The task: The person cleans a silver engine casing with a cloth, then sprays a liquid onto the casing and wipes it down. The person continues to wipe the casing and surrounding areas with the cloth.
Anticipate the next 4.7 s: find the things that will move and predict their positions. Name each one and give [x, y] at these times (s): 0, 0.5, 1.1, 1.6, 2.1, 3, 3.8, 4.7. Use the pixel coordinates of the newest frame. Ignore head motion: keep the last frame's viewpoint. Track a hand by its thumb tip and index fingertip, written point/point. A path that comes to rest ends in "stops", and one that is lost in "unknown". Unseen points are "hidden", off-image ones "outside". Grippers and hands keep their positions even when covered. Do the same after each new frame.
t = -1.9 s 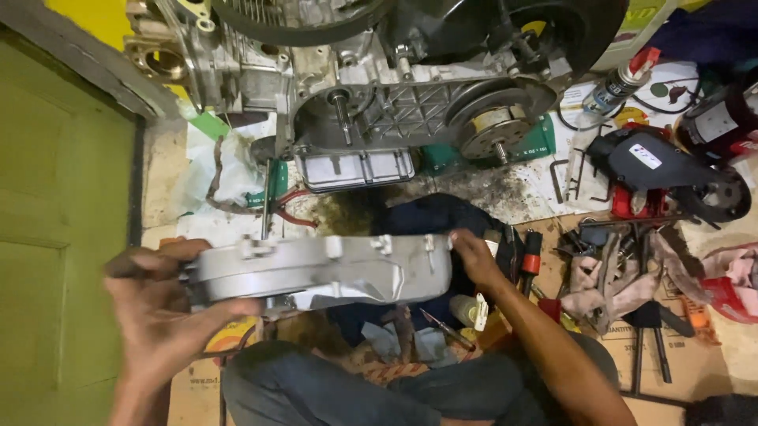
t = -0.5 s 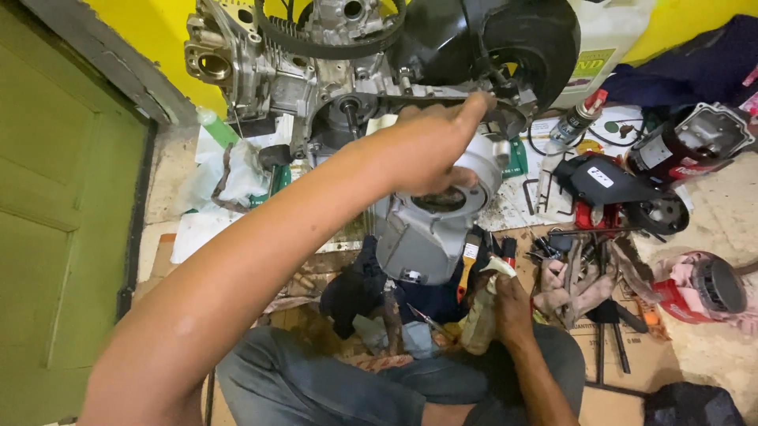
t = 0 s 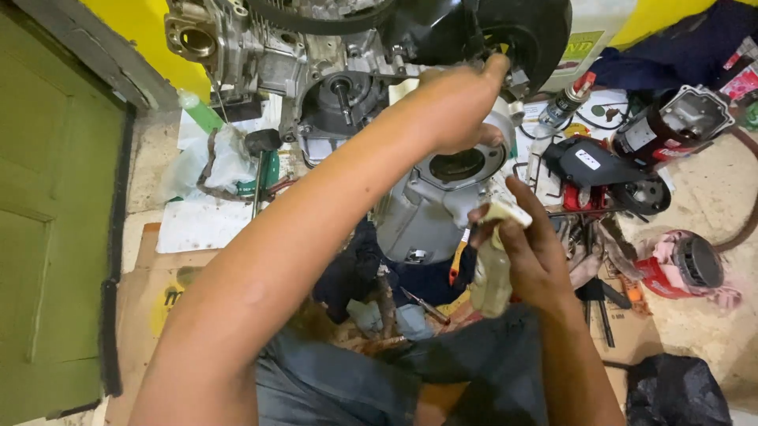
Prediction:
silver engine casing: [441, 183] [436, 181] [442, 182] [444, 184] [446, 185] [448, 186] [437, 178] [418, 193]
clear spray bottle with white trigger: [494, 263] [475, 229] [453, 248] [458, 247] [469, 260] [488, 308] [484, 347] [510, 227]
left hand: [497, 145]/[497, 71] [494, 131]/[488, 69] [503, 138]/[496, 56] [511, 139]/[512, 71] [514, 138]/[510, 71] [509, 139]/[511, 63] [442, 163]/[479, 91] [430, 184]/[426, 91]
right hand: [508, 228]/[509, 180] [485, 183]/[492, 147] [436, 202]/[437, 183] [444, 215]/[448, 198] [443, 227]/[447, 211] [478, 265]/[483, 234] [484, 341]/[458, 321] [466, 147]/[463, 176]

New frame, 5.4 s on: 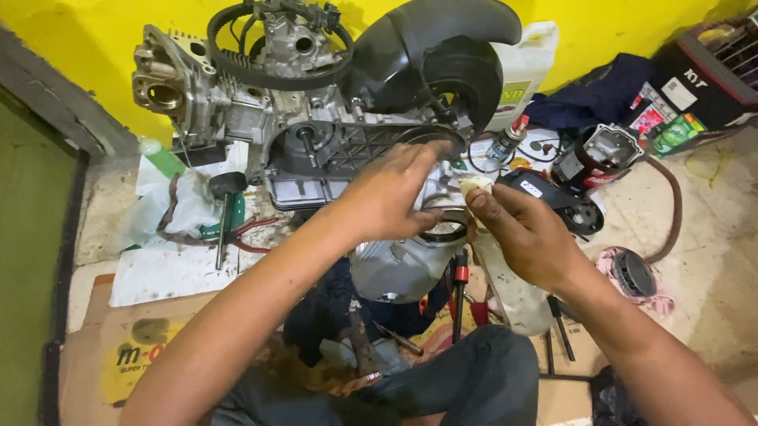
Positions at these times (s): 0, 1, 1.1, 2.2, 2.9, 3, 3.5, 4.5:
silver engine casing: [405, 239] [395, 231] [387, 224] [373, 220] stops
clear spray bottle with white trigger: [507, 266] [508, 270] [497, 270] [451, 289] [439, 281] [438, 280] [402, 286] [436, 296]
left hand: [438, 221]/[445, 147] [385, 216]/[401, 139] [368, 214]/[380, 127] [339, 204]/[356, 118] [339, 203]/[355, 117] [340, 204]/[357, 117] [330, 199]/[342, 115] [335, 205]/[342, 119]
right hand: [468, 184]/[470, 226] [481, 210]/[462, 223] [476, 218]/[459, 230] [420, 266]/[441, 231] [408, 259]/[417, 247] [408, 255]/[422, 257] [383, 277]/[400, 225] [439, 257]/[417, 270]

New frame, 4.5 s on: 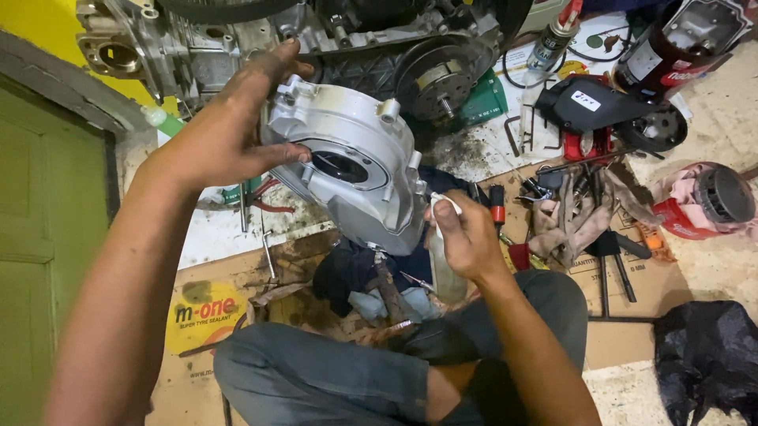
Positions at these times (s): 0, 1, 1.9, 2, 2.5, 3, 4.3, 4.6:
silver engine casing: [348, 168] [387, 162] [393, 161] [387, 158] [370, 158] [361, 163] [313, 176] [307, 176]
clear spray bottle with white trigger: [445, 251] [398, 260] [433, 286] [468, 294] [485, 305] [445, 265] [440, 292] [433, 289]
left hand: [305, 159]/[291, 44] [371, 167]/[342, 39] [385, 156]/[365, 44] [376, 151]/[356, 45] [335, 150]/[326, 63] [325, 156]/[311, 62] [244, 175]/[210, 62] [234, 172]/[205, 63]
right hand: [443, 206]/[425, 221] [411, 195]/[394, 223] [417, 229]/[425, 256] [436, 258]/[452, 264] [480, 307]/[472, 269] [439, 225]/[427, 205] [447, 229]/[429, 229] [437, 231]/[418, 221]

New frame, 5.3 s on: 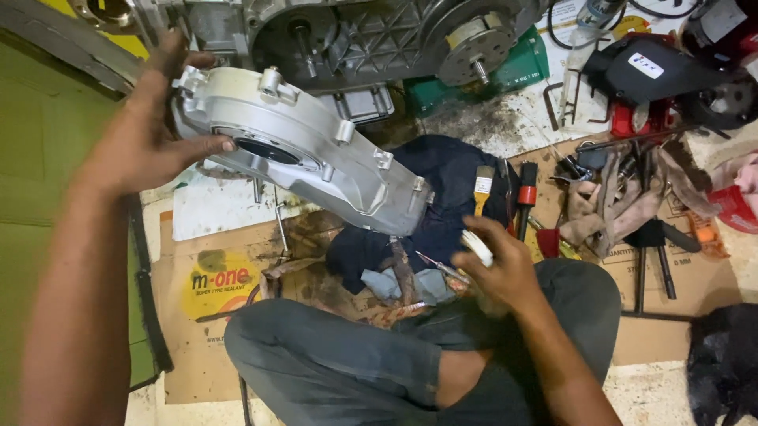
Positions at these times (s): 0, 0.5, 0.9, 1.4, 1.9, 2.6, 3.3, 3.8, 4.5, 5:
silver engine casing: [303, 150] [307, 146] [300, 153] [305, 146] [300, 199] [282, 208] [301, 172] [292, 185] [293, 164] [301, 160]
clear spray bottle with white trigger: [486, 275] [467, 280] [452, 255] [452, 248] [457, 277] [453, 273] [444, 275] [457, 257] [458, 269] [462, 258]
left hand: [223, 145]/[177, 25] [225, 140]/[184, 22] [214, 146]/[175, 31] [220, 141]/[186, 24] [204, 197]/[168, 107] [178, 218]/[132, 141] [217, 201]/[135, 107] [193, 198]/[130, 120] [202, 183]/[129, 108] [217, 180]/[140, 98]
right hand: [457, 259]/[466, 220] [453, 309]/[447, 253] [436, 217]/[436, 230] [441, 212]/[435, 218] [444, 234]/[427, 238] [449, 223]/[431, 233] [443, 228]/[429, 243] [461, 204]/[444, 221] [452, 220]/[448, 239] [449, 224]/[453, 195]

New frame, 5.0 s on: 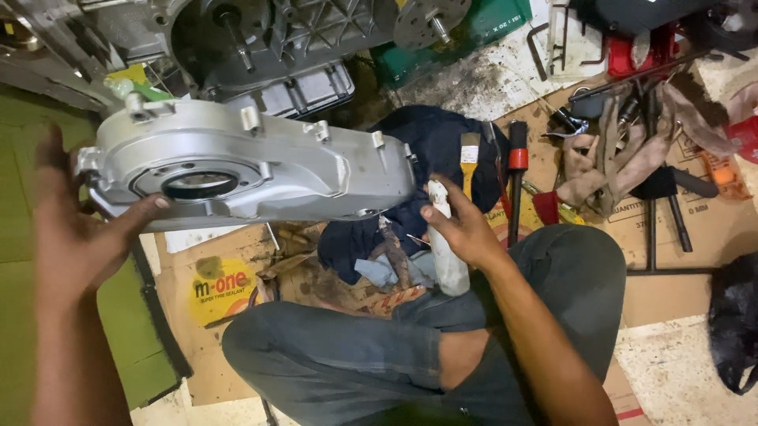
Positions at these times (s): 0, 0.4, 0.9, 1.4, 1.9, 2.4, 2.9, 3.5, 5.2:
silver engine casing: [251, 166] [254, 149] [274, 130] [314, 128] [314, 144] [331, 152] [329, 146] hidden hidden
clear spray bottle with white trigger: [447, 243] [450, 236] [449, 254] [434, 257] [451, 255] [450, 272] [401, 280] [427, 251] [448, 273]
left hand: [159, 204]/[49, 130] [174, 190]/[46, 96] [220, 145]/[71, 39] [278, 135]/[159, 41] [284, 146]/[169, 56] [310, 168]/[181, 88] [316, 149]/[189, 56] [351, 39]/[373, 113] unknown
right hand: [426, 209]/[431, 175] [443, 200]/[437, 166] [437, 208]/[433, 183] [418, 219]/[411, 199] [430, 214]/[427, 191] [446, 211]/[444, 201] [397, 244]/[396, 220] [413, 227]/[409, 200] [459, 233]/[457, 197]

